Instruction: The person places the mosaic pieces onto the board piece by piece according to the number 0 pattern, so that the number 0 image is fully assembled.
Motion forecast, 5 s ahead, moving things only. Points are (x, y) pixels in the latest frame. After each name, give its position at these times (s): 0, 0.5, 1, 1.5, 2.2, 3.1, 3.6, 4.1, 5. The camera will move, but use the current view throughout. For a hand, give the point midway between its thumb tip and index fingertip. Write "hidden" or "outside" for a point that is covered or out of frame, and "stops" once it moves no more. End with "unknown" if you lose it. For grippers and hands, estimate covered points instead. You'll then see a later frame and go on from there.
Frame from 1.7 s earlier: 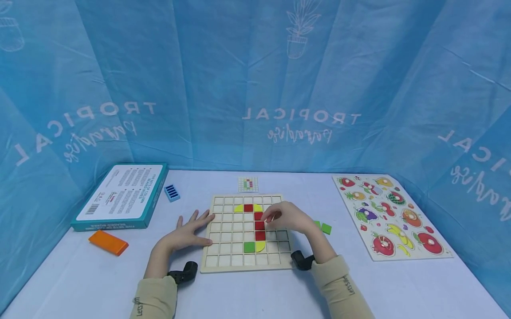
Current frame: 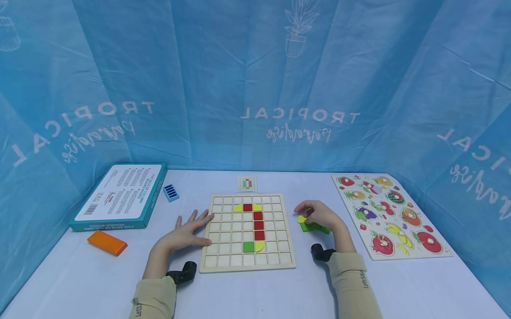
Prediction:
yellow quarter-circle mosaic tile: (302, 219) (303, 218) (300, 214) (294, 211) (279, 216) (266, 220) (253, 226) (238, 237) (237, 246)
right hand: (294, 216) (294, 216) (293, 211) (286, 209) (272, 211) (259, 216) (246, 223) (232, 235) (232, 243)

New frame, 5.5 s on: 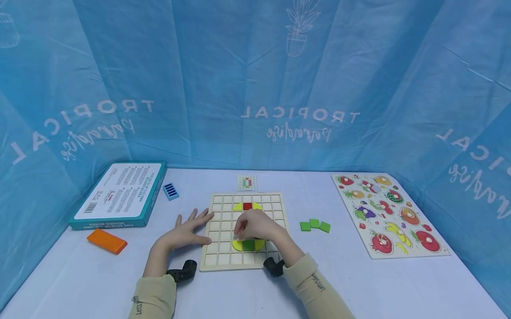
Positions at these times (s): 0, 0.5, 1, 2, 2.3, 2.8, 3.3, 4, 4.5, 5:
green square mosaic tile: (305, 226) (305, 226) (305, 226) (305, 226) (305, 226) (305, 226) (304, 219) (295, 212) (287, 207) (271, 207)
right hand: (232, 236) (247, 225) (265, 215) (292, 214) (297, 221) (298, 224) (296, 219) (288, 209) (281, 206) (265, 205)

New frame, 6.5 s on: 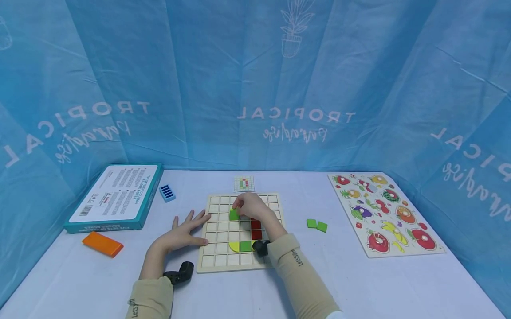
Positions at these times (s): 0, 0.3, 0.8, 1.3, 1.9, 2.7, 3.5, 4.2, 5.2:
green square mosaic tile: (311, 223) (311, 223) (311, 223) (311, 223) (311, 223) (311, 223) (311, 223) (311, 221) (302, 210)
right hand: (231, 211) (232, 213) (233, 211) (239, 206) (256, 202) (278, 203) (300, 215) (302, 221) (297, 208)

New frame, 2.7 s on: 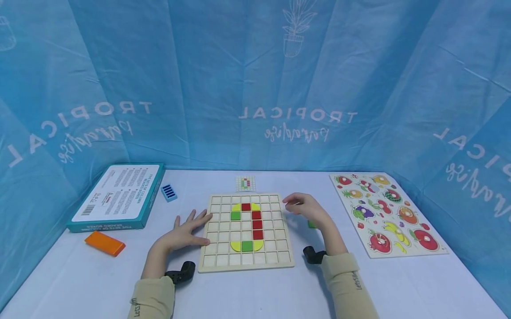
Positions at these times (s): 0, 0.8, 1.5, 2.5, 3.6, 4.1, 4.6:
green square mosaic tile: (312, 224) (312, 224) (312, 222) (304, 210) (290, 209) (270, 209) (256, 214)
right hand: (279, 203) (301, 216) (303, 221) (299, 208) (285, 206) (265, 206) (249, 210)

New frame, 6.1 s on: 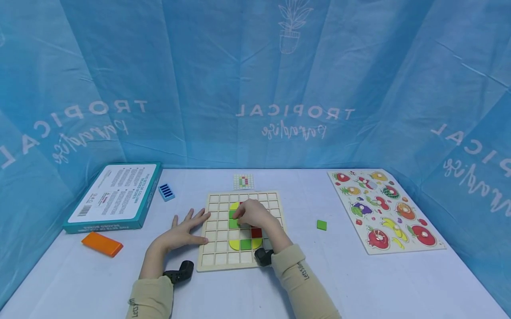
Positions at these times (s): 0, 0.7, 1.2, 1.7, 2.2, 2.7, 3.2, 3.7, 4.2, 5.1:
green square mosaic tile: (322, 225) (322, 225) (322, 225) (322, 225) (322, 225) (320, 225) (317, 221) (309, 214) (301, 207) (275, 208)
right hand: (231, 220) (245, 211) (269, 208) (285, 208) (302, 211) (309, 220) (308, 218) (302, 210) (296, 205) (269, 205)

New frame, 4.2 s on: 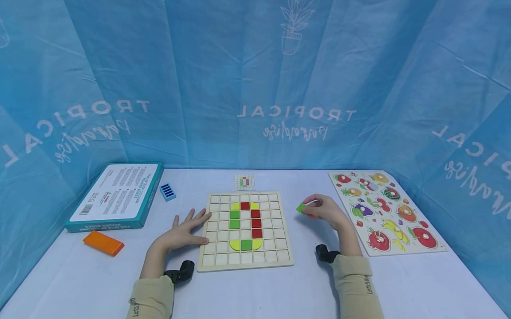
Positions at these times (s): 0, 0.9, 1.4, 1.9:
green square mosaic tile: (302, 208) (276, 209) (257, 213) hidden
right hand: (297, 206) (269, 205) (251, 209) unknown

